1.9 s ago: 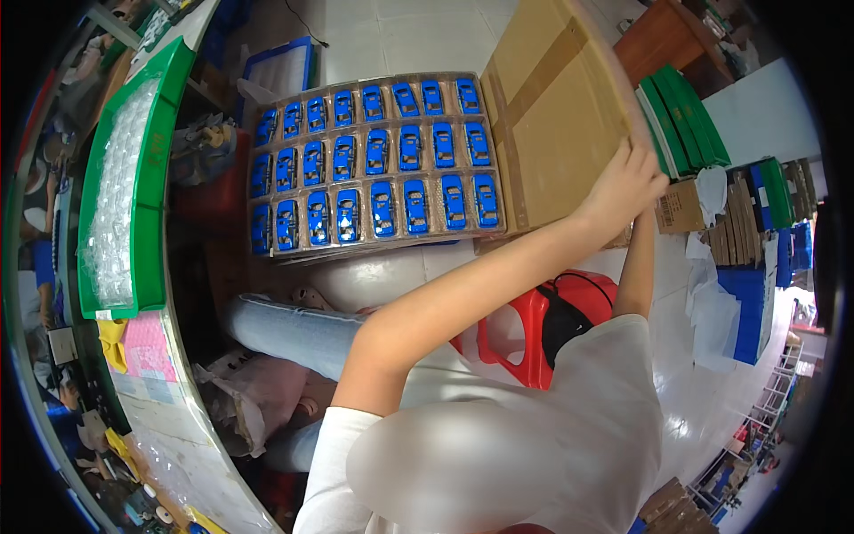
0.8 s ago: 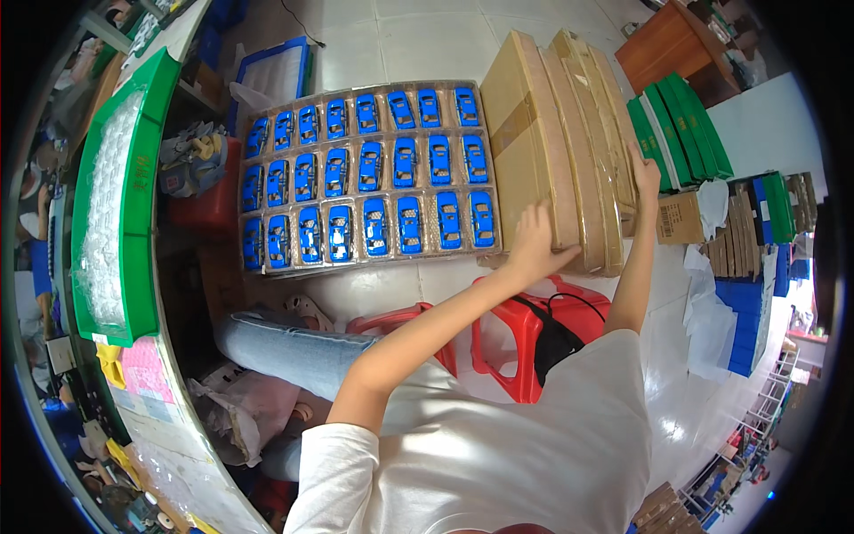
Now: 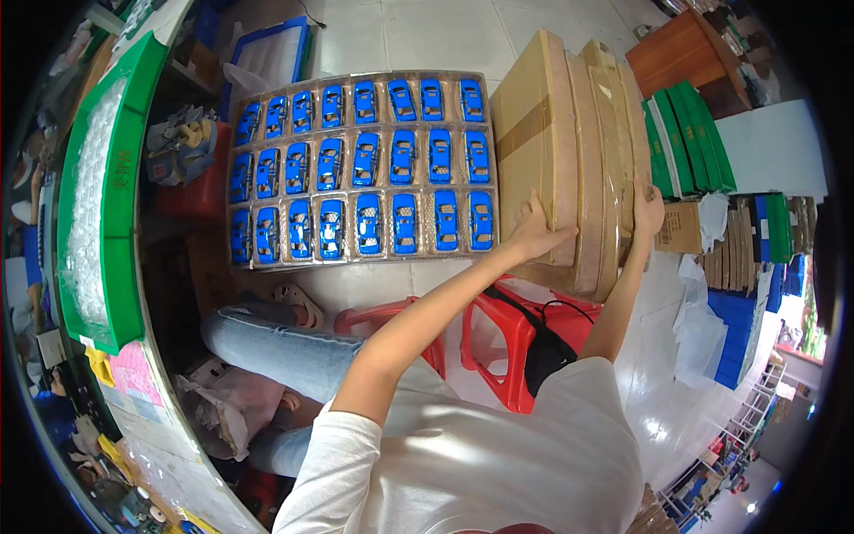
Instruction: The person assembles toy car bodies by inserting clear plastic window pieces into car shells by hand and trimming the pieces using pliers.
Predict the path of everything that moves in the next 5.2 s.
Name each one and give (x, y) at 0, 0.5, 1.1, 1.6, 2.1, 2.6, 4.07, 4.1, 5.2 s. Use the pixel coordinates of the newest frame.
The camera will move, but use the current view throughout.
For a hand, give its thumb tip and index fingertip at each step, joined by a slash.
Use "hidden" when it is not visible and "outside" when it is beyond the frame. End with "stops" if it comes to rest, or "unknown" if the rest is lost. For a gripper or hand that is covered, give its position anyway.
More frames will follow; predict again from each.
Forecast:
stack of flat cardboard boxes: (574, 158) (561, 149) (561, 152) (516, 156) stops
blue toy car shell: (446, 220) (446, 220) (446, 220) (441, 213) (440, 170) (180, 433) (168, 421) stops
clear plastic window piece: hidden hidden hidden hidden hidden hidden (161, 468) (161, 468) (177, 448)
left hand: (574, 235)/(527, 190) (564, 228)/(513, 191) (504, 241)/(479, 208) (351, 329)/(344, 310) (273, 432)/(263, 426) (171, 467)/(159, 468) (167, 483)/(161, 476) (167, 483)/(162, 476) (176, 462)/(170, 461)

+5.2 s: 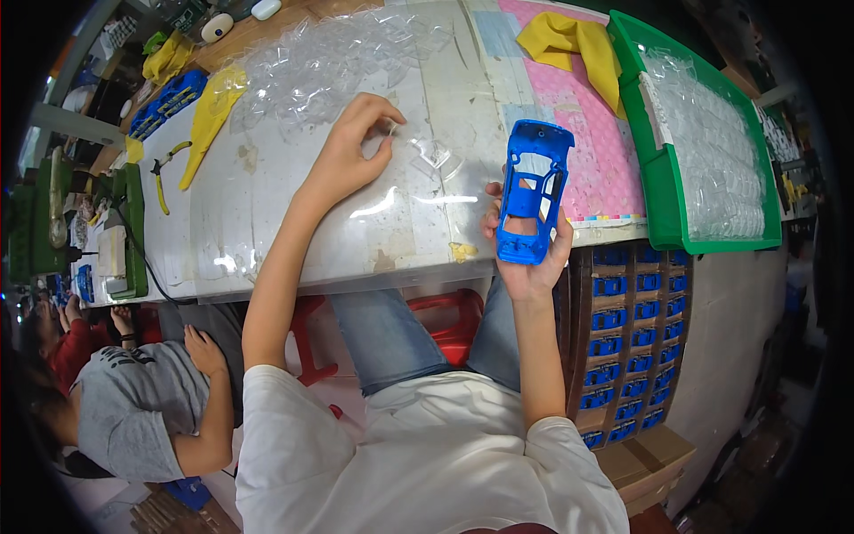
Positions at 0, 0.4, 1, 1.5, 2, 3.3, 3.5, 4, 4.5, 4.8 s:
blue toy car shell: (532, 192) (531, 192) (521, 190) (507, 192) (504, 194) (496, 194) stops
clear plastic window piece: (424, 150) (435, 146) (432, 147) (502, 218) (502, 225) (499, 218) (497, 214) (497, 212) (496, 203) (497, 212)
left hand: (390, 134)/(395, 123) (376, 121)/(378, 107) (413, 158)/(419, 151) (479, 273)/(488, 264) (478, 269)/(490, 262) (480, 257)/(495, 245) (479, 249)/(492, 245) (479, 255)/(494, 242) (496, 256)/(498, 232) (487, 190)/(462, 148)
right hand: (571, 207)/(514, 170) (569, 207)/(512, 176) (558, 203)/(506, 173) (539, 205)/(504, 167) (538, 206)/(503, 167) (534, 207)/(505, 170) stops

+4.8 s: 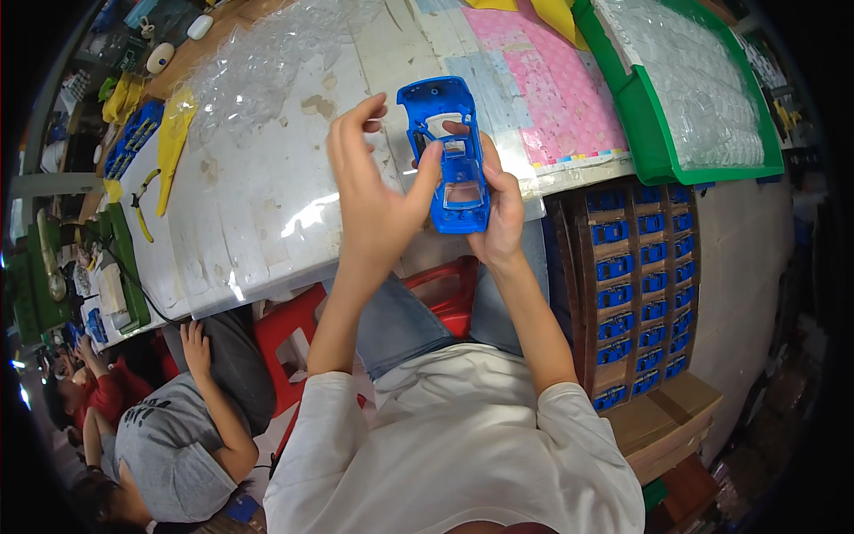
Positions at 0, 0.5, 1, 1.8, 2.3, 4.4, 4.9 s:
blue toy car shell: (447, 155) (439, 155) (418, 152) (431, 153) (430, 152) (427, 153) (409, 143)
clear plastic window piece: (458, 171) (450, 164) (425, 151) (434, 159) (435, 158) (430, 159) (421, 151)
left hand: (432, 149)/(393, 110) (433, 127)/(421, 125) (416, 126)/(406, 120) (425, 136)/(418, 121) (426, 132)/(424, 126) (423, 138)/(417, 131) (407, 129)/(401, 122)
right hand: (487, 157)/(455, 123) (478, 157)/(444, 127) (423, 158)/(426, 143) (442, 140)/(441, 145) (442, 141)/(438, 140) (438, 143)/(431, 137) (440, 160)/(435, 145)

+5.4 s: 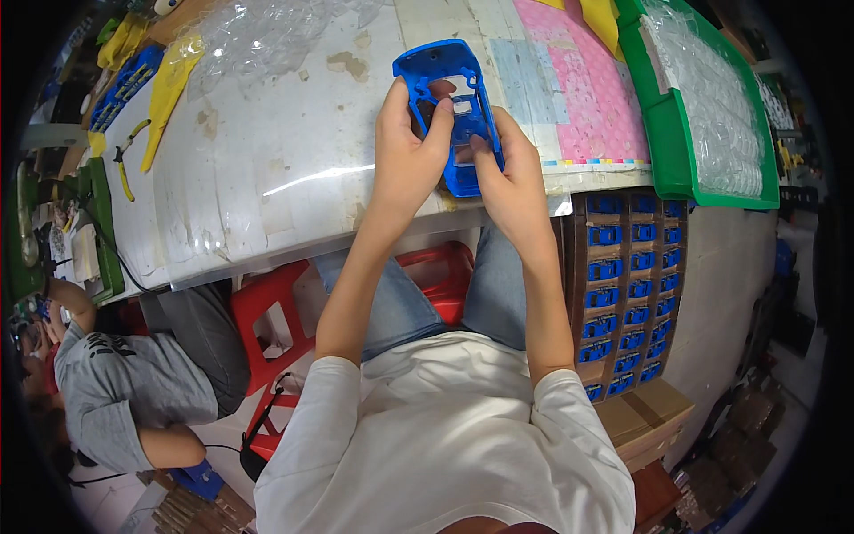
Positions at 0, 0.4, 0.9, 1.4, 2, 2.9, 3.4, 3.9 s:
left hand: (450, 103)/(443, 88) (469, 129)/(454, 83) (468, 132)/(454, 82) (470, 130)/(455, 85) (458, 128)/(457, 96) (466, 137)/(449, 104) (471, 125)/(458, 94) (451, 95)/(442, 89)
right hand: (474, 141)/(468, 124) (481, 135)/(469, 121) (478, 140)/(465, 118) (477, 134)/(468, 118) (478, 135)/(469, 121) (478, 141)/(478, 114) (482, 130)/(479, 109) (478, 134)/(470, 119)

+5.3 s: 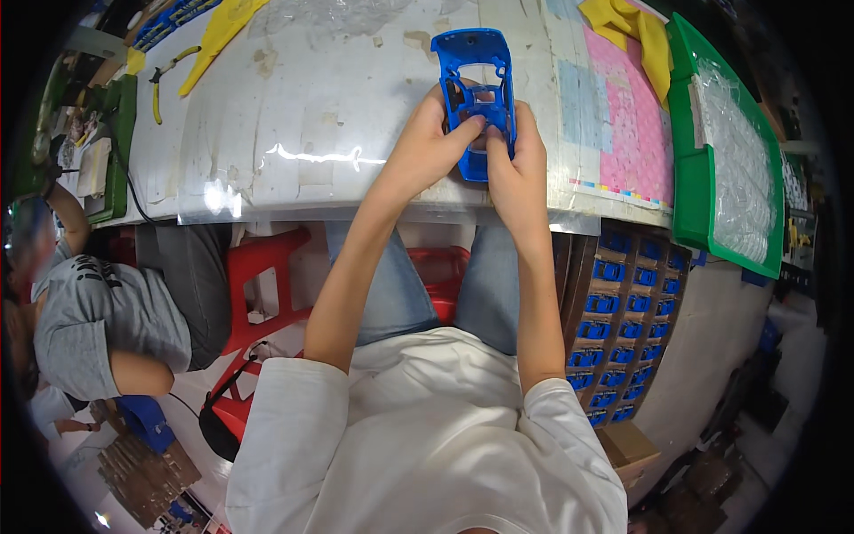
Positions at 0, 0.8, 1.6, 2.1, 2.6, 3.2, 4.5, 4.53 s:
blue toy car shell: (478, 103) (481, 96) (483, 103) (483, 103) (494, 109) stops
yellow-handled pliers: (160, 77) (160, 77) (158, 79) (530, 213) (663, 163) (569, 108) (637, 107) (631, 102)
left hand: (480, 118)/(478, 92) (480, 102)/(481, 88) (156, 98)/(148, 102) (392, 225)/(396, 198) (480, 173)/(471, 128) (481, 172)/(477, 131) stops
right hand: (493, 126)/(489, 113) (494, 121)/(491, 109) (575, 117)/(574, 97) (608, 194)/(446, 136) (666, 161)/(641, 141) (557, 109)/(553, 105) (608, 99)/(610, 100) (605, 94)/(606, 96)

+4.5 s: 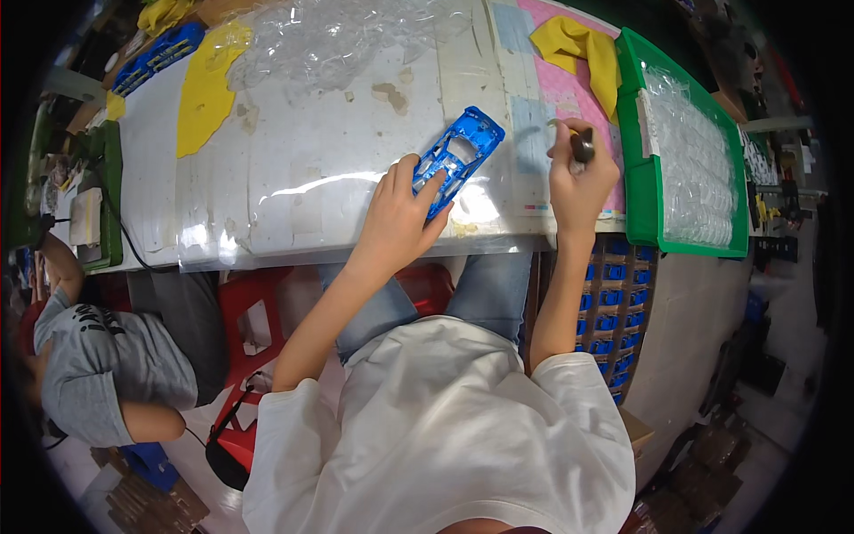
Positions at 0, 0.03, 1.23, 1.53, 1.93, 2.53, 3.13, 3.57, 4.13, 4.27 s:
blue toy car shell: (455, 160) (456, 161) (451, 163) (453, 163) (451, 162) (450, 164) (449, 166) (452, 163) (278, 210) (199, 244)
clear plastic window piece: (450, 166) (450, 166) (448, 168) (451, 168) (451, 169) (450, 170) (450, 172) (453, 170) (287, 214) (208, 246)
yellow-handled pliers: (576, 144) (572, 140) (555, 159) (563, 171) (503, 147) (486, 136) (487, 131) (500, 127) (353, 74) (228, 83)
left hand: (443, 207)/(442, 175) (443, 208)/(441, 175) (448, 203)/(442, 171) (451, 206)/(445, 172) (452, 208)/(445, 176) (452, 209)/(446, 176) (451, 209)/(444, 178) (456, 207)/(447, 179) (322, 245)/(302, 221) (245, 264)/(226, 252)
right hand: (555, 133)/(556, 132) (551, 129)/(553, 129) (531, 138)/(533, 137) (537, 129)/(527, 137) (487, 124)/(484, 138) (474, 124)/(479, 136) (465, 123)/(467, 134) (478, 118)/(478, 127) (361, 14)/(363, 45) (212, 70)/(222, 85)

